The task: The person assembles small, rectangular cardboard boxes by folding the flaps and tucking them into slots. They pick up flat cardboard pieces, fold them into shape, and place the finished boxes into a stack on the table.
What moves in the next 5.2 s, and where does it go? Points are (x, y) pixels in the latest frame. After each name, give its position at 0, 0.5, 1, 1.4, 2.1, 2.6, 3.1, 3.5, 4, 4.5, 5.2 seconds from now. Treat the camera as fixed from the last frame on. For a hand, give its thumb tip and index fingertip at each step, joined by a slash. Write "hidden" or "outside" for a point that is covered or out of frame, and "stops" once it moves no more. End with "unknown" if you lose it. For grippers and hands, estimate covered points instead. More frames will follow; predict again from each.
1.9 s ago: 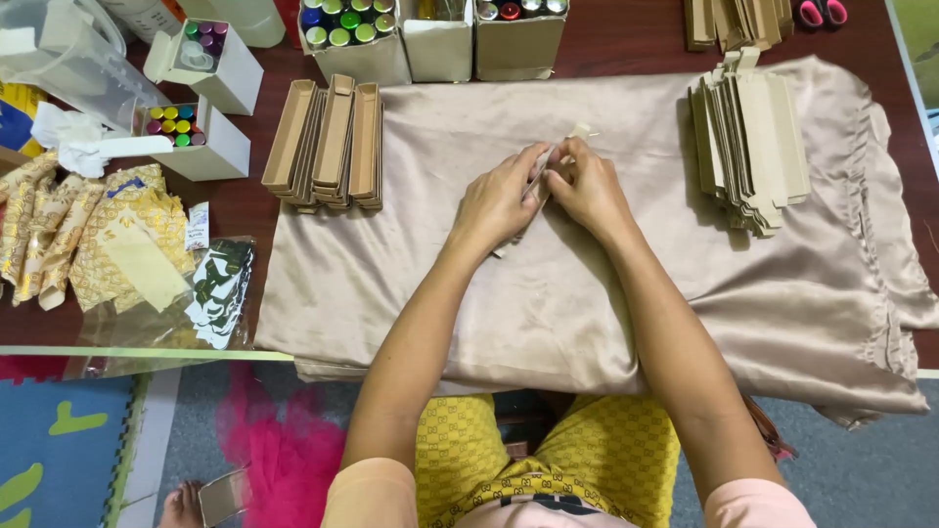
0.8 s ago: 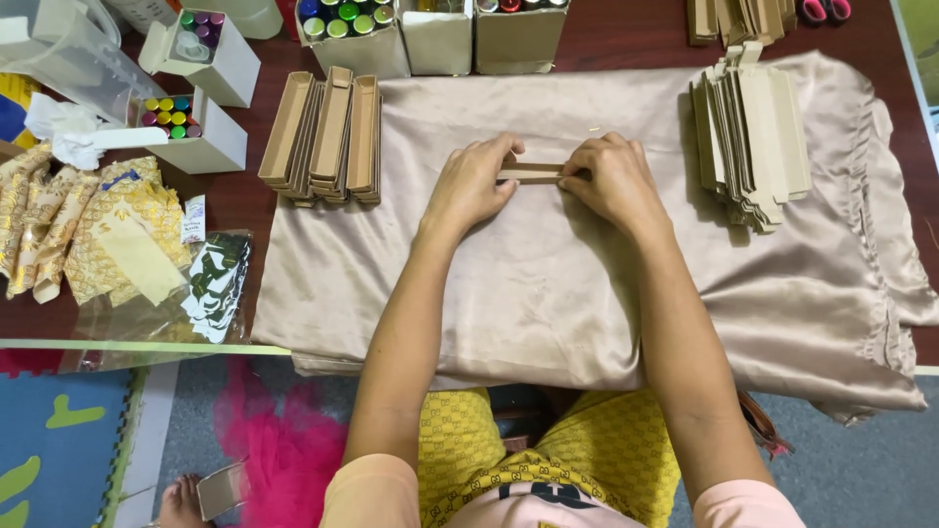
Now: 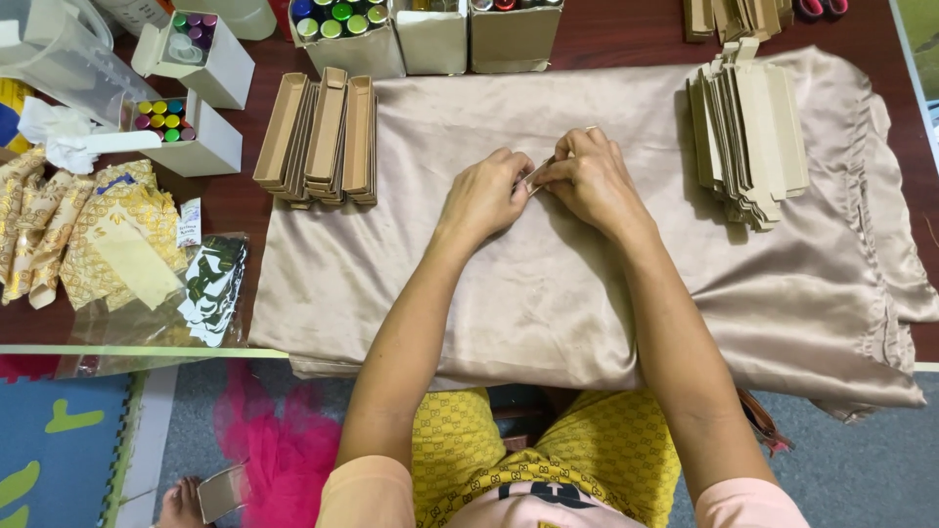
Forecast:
narrow brown cardboard box: (536, 179) (527, 199) (526, 221) (524, 228) (526, 234) (525, 235) (527, 242) (532, 241) (540, 225) (531, 188) (540, 183)
left hand: (525, 188)/(529, 179) (523, 206)/(526, 167) (532, 195)/(523, 157) (528, 202)/(525, 168) (517, 201)/(526, 174) (518, 203)/(524, 173) (528, 210)/(533, 180) (533, 209)/(533, 179) (509, 183)/(518, 159) (504, 193)/(512, 169) (535, 225)/(535, 178)
right hand: (549, 190)/(546, 184) (542, 179)/(552, 152) (539, 193)/(551, 159) (540, 186)/(537, 172) (546, 182)/(542, 161) (549, 177)/(542, 175) (538, 188)/(539, 182) (539, 185)/(539, 180) (524, 193)/(531, 158) (525, 207)/(522, 174) (558, 169)/(570, 136)

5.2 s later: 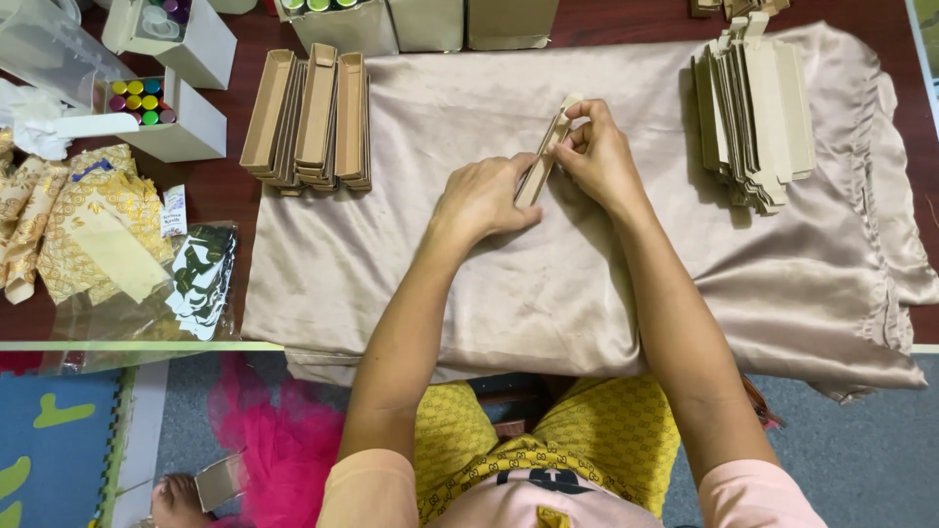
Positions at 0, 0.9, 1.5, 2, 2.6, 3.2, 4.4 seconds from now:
narrow brown cardboard box: (540, 166) (532, 200) (534, 208) (534, 217) (535, 217) (536, 217) (534, 170)
left hand: (536, 210)/(535, 161) (530, 194)/(535, 147) (531, 199)/(525, 140) (531, 207)/(533, 159) (534, 211)/(531, 158) (535, 213)/(532, 157) (506, 176)/(506, 170)
right hand: (558, 151)/(571, 116) (540, 172)/(540, 146) (543, 165)/(542, 151) (540, 165)/(540, 161) (541, 165)/(539, 158) (543, 164)/(535, 158) (530, 183)/(525, 164)

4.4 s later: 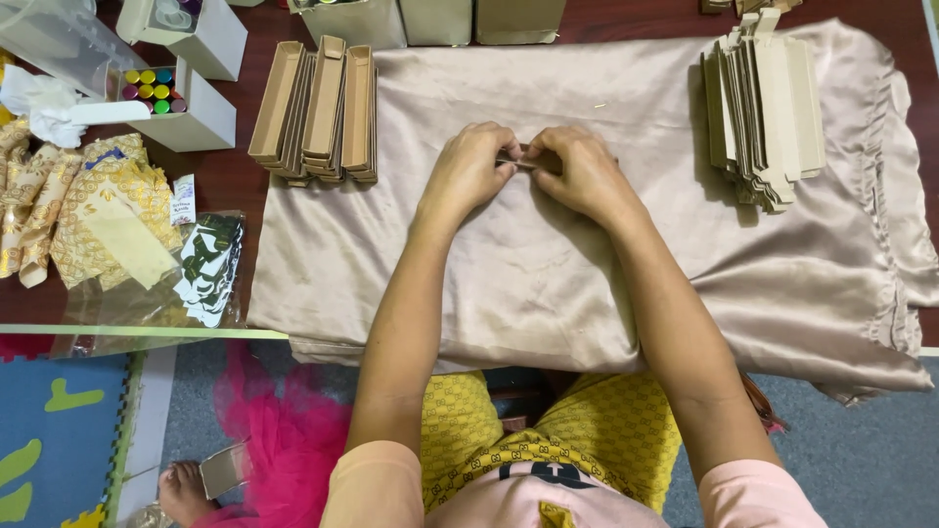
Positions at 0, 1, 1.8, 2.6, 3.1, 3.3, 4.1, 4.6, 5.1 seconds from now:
narrow brown cardboard box: (540, 161) (533, 147) (498, 136) (533, 124) (533, 144) (528, 147) (510, 141) (531, 121) (537, 142)
left hand: (511, 167)/(511, 161) (517, 159)/(515, 154) (521, 168)/(522, 166) (531, 166)/(524, 156) (516, 164)/(511, 158) (515, 163)/(510, 156) (517, 165)/(517, 161) (524, 160)/(527, 143) (516, 164)/(519, 156)
right hand: (536, 174)/(531, 155) (548, 160)/(552, 151) (539, 183)/(541, 177) (544, 168)/(538, 139) (546, 157)/(550, 148) (540, 162)/(547, 153) (534, 184)/(545, 171) (528, 186)/(533, 158) (551, 152)/(556, 143)

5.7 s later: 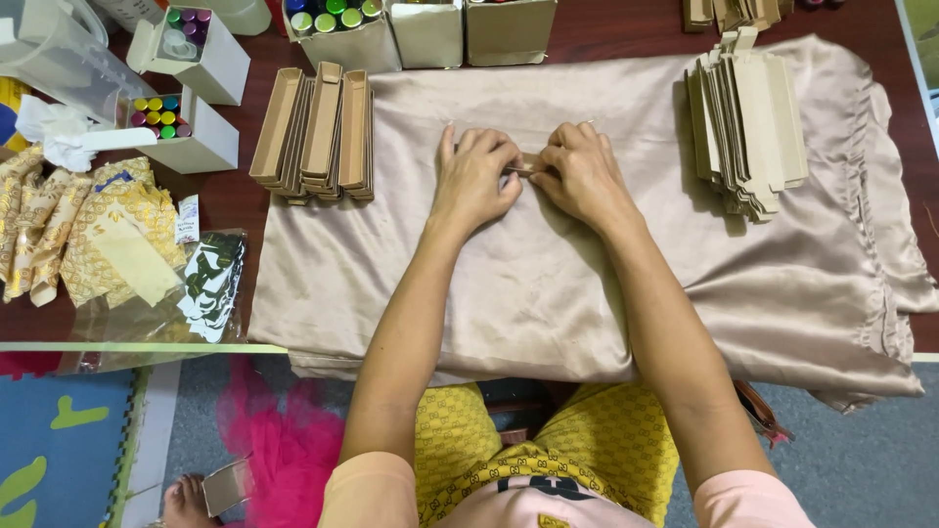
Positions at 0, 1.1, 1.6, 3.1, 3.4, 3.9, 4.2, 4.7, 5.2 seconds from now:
narrow brown cardboard box: (519, 161) (510, 138) (508, 136) (535, 160) (535, 157) (529, 163) (520, 164) (500, 158) (515, 148)
right hand: (537, 179)/(544, 173) (538, 188)/(538, 180) (534, 188)/(538, 184) (542, 162)/(544, 161) (557, 161)/(559, 157) (550, 177)/(553, 167) (546, 179)/(546, 163) (536, 201)/(537, 193) (534, 206)/(541, 200)

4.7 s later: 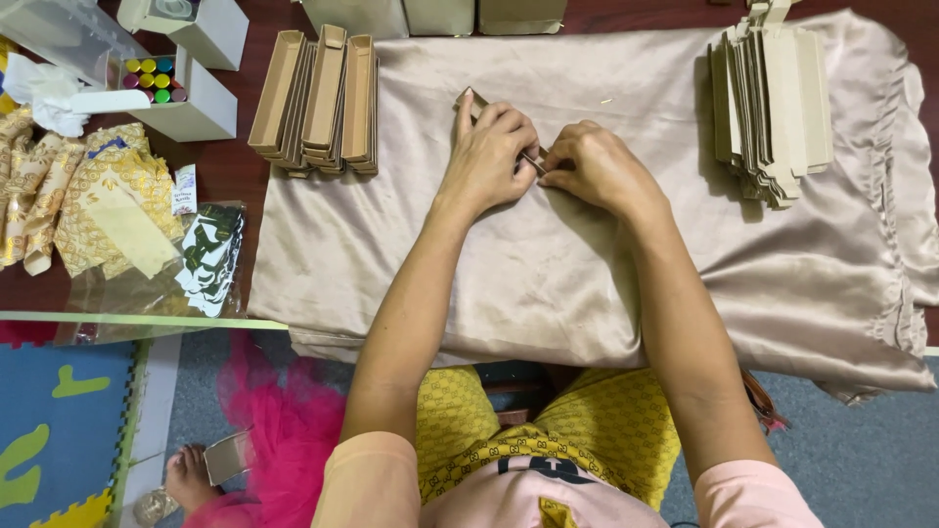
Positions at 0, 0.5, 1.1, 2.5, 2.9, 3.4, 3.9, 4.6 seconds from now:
narrow brown cardboard box: (511, 133) (527, 123) (538, 110) (539, 148) (533, 140) (531, 140) (513, 137) (514, 137)
left hand: (528, 162)/(529, 159) (527, 171)/(531, 161) (545, 170)/(537, 151) (534, 165)/(528, 158) (528, 157)/(525, 147) stops
right hand: (546, 180)/(548, 172) (543, 185)/(551, 179) (547, 174)/(550, 147) (547, 168)/(554, 161) (550, 159)/(559, 151) (545, 156)/(556, 150) stops

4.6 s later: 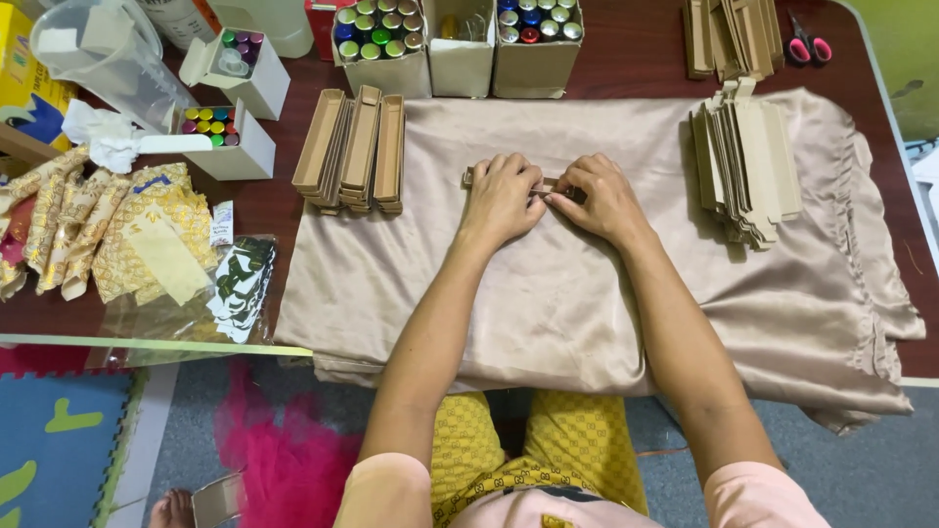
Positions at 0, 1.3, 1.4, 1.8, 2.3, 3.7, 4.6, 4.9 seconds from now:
narrow brown cardboard box: (525, 183) (543, 179) (543, 179) (542, 184) (542, 183) (553, 181) (553, 174) (561, 169)
left hand: (537, 203)/(533, 193) (514, 194)/(515, 181) (513, 192)/(516, 184) (531, 199)/(530, 191) (523, 200)/(529, 173) (662, 459)/(696, 444) (532, 205)/(538, 163) (558, 212)/(557, 146)
right hand: (551, 202)/(562, 192) (576, 192)/(577, 183) (574, 192)/(576, 183) (556, 197)/(560, 189) (561, 198)/(566, 187) (551, 189)/(556, 185) (560, 190)/(570, 166) (551, 186)/(557, 189)

